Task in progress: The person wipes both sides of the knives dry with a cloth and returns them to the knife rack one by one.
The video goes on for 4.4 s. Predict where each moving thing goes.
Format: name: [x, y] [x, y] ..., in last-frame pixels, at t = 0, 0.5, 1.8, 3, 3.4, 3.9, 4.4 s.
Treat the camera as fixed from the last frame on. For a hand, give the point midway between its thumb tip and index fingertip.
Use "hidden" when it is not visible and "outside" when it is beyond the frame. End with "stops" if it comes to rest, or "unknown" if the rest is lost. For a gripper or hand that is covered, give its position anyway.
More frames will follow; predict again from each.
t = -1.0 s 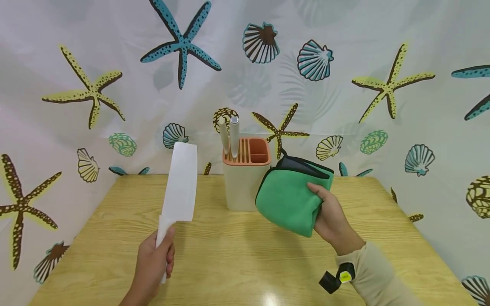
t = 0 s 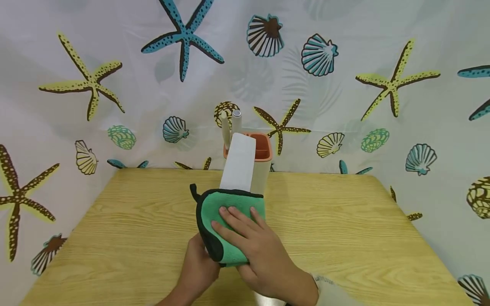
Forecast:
white cleaver: [234, 185] [243, 201] [251, 185] [253, 201] [253, 186] [252, 202] [255, 200]
green cloth with black trim: [231, 225] [254, 194] [249, 224] [268, 186] [249, 224] [269, 196] [265, 189]
left hand: [230, 235] [235, 249] [244, 228] [243, 243] [245, 228] [244, 233] [258, 236]
right hand: [232, 234] [256, 203] [251, 229] [266, 191] [252, 229] [268, 203] [272, 194]

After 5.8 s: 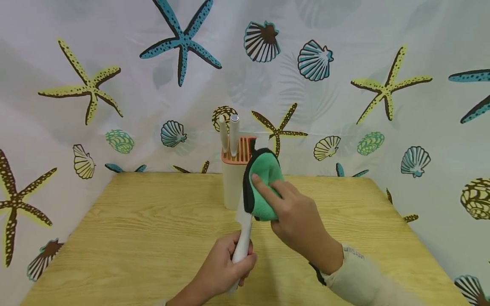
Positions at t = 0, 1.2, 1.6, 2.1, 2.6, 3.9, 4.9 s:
white cleaver: [249, 201] [251, 196] [247, 192] [246, 198] [247, 199] [260, 201] [251, 186]
green cloth with black trim: [263, 184] [279, 164] [260, 213] [258, 186] [266, 170] [291, 159] [306, 223]
left hand: [256, 250] [260, 245] [256, 238] [255, 238] [253, 235] [259, 245] [252, 217]
right hand: [266, 191] [281, 176] [255, 216] [257, 194] [263, 178] [290, 156] [283, 215]

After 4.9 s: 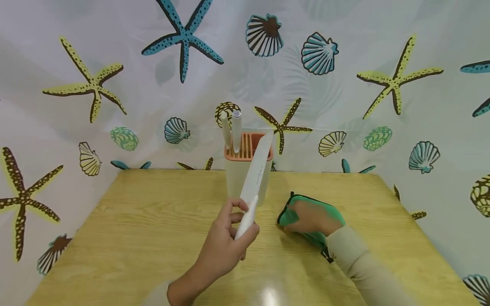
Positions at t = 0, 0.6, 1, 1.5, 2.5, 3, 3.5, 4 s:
white cleaver: [253, 183] [245, 171] [240, 169] [238, 166] [243, 151] [242, 134] [246, 139] [244, 146]
left hand: [255, 215] [250, 188] [246, 183] [246, 171] [257, 146] [249, 113] [253, 115] [249, 123]
right hand: [287, 211] [264, 161] stops

